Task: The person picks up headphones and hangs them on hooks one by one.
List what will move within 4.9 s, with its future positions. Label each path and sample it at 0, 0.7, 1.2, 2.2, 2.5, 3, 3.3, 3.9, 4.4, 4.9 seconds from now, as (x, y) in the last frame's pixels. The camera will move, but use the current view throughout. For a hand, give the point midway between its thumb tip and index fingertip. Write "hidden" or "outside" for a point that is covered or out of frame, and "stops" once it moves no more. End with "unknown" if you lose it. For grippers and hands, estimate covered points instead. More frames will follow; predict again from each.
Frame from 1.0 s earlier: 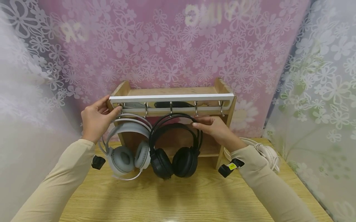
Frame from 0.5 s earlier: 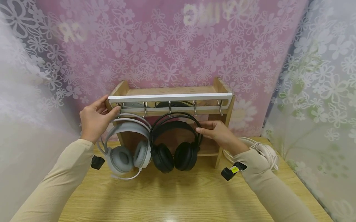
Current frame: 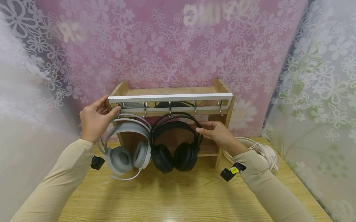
right hand: (201, 126) (205, 129) (211, 137) (247, 143) (263, 141) (269, 140) (268, 141) (269, 143) (270, 147) (269, 150)

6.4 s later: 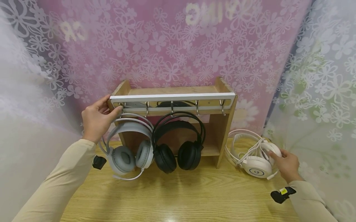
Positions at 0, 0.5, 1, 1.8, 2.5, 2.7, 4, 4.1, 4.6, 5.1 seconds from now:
white headphones with wrapped cable: (254, 154) (256, 150) (259, 146) (265, 138) (273, 134) (274, 133) (246, 142) (243, 143) (236, 146) (233, 148)
right hand: (276, 150) (280, 148) (284, 146) (293, 138) (306, 138) (307, 139) (278, 154) (275, 154) (265, 158) (261, 160)

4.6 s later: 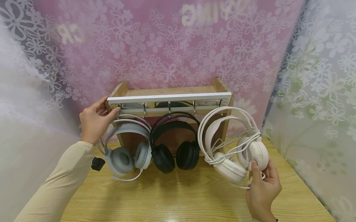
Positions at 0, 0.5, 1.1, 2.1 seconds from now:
white headphones with wrapped cable: (233, 145) (230, 147) (226, 147) (220, 145)
right hand: (262, 156) (258, 159) (251, 160) (241, 160)

